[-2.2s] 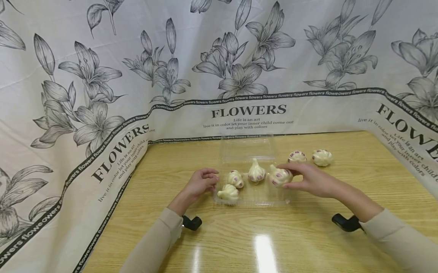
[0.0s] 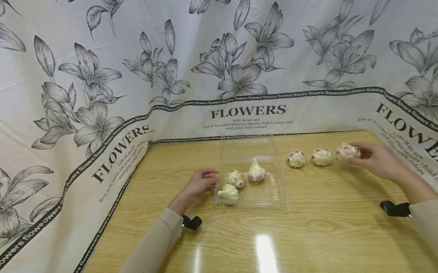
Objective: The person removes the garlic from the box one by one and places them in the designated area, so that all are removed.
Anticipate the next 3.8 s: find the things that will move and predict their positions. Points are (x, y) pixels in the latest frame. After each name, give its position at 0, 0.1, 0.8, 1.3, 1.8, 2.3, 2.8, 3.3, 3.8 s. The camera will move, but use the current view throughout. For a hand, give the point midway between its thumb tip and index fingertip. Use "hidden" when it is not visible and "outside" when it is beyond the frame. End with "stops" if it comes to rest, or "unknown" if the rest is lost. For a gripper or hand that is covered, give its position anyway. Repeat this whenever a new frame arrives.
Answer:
right hand: (352, 152) (351, 152) (352, 152) (352, 149) (353, 149) (357, 150) (361, 150) (347, 150) (328, 157)

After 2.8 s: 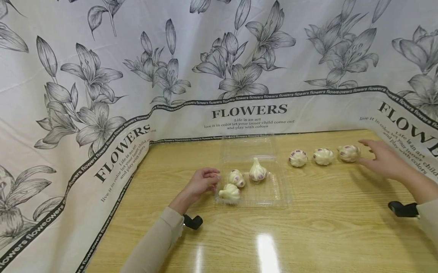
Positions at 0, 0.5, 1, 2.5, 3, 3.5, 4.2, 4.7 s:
right hand: (363, 149) (349, 150) (329, 156) (278, 175) (268, 176) (266, 175) (264, 175) (259, 178)

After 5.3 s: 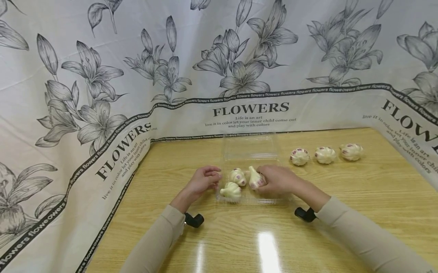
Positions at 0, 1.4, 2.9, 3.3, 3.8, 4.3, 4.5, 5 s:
garlic bulb: (257, 180) (257, 181) (285, 168) (296, 170) (306, 177) (310, 180) stops
right hand: (263, 184) (266, 183) (291, 173) (302, 176) (314, 183) stops

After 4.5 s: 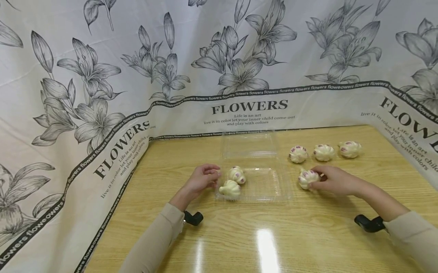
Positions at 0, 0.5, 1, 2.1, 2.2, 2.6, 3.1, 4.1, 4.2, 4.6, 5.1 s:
garlic bulb: (237, 174) (237, 174) (237, 174) (237, 174) (237, 174) (237, 174) (237, 174) (238, 176) (238, 176) (243, 178) (245, 179)
right hand: (314, 178) (315, 179) (317, 174) (291, 168) (286, 169) (270, 172) (257, 170) (244, 173) (244, 175) (252, 179) (254, 178)

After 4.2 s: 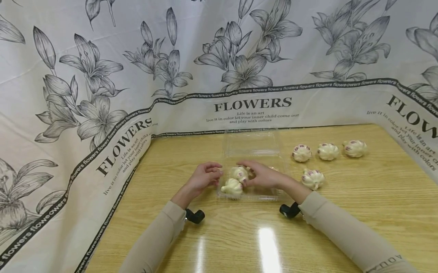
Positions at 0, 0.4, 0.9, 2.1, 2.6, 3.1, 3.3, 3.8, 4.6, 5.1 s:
garlic bulb: (241, 174) (246, 176) (248, 177) (248, 178) (254, 168) (266, 165) (271, 165) (287, 162) (325, 160) (341, 168)
right hand: (247, 173) (255, 178) (256, 177) (252, 179) (259, 169) (269, 166) (274, 165) (289, 162) (325, 160) (342, 167)

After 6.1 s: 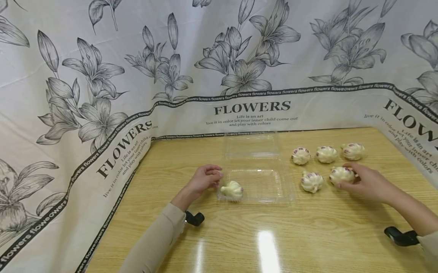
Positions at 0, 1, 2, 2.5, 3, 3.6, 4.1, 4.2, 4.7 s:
right hand: (344, 174) (346, 173) (337, 167) (313, 169) (288, 174) (268, 180) (254, 182) (252, 183) (241, 185)

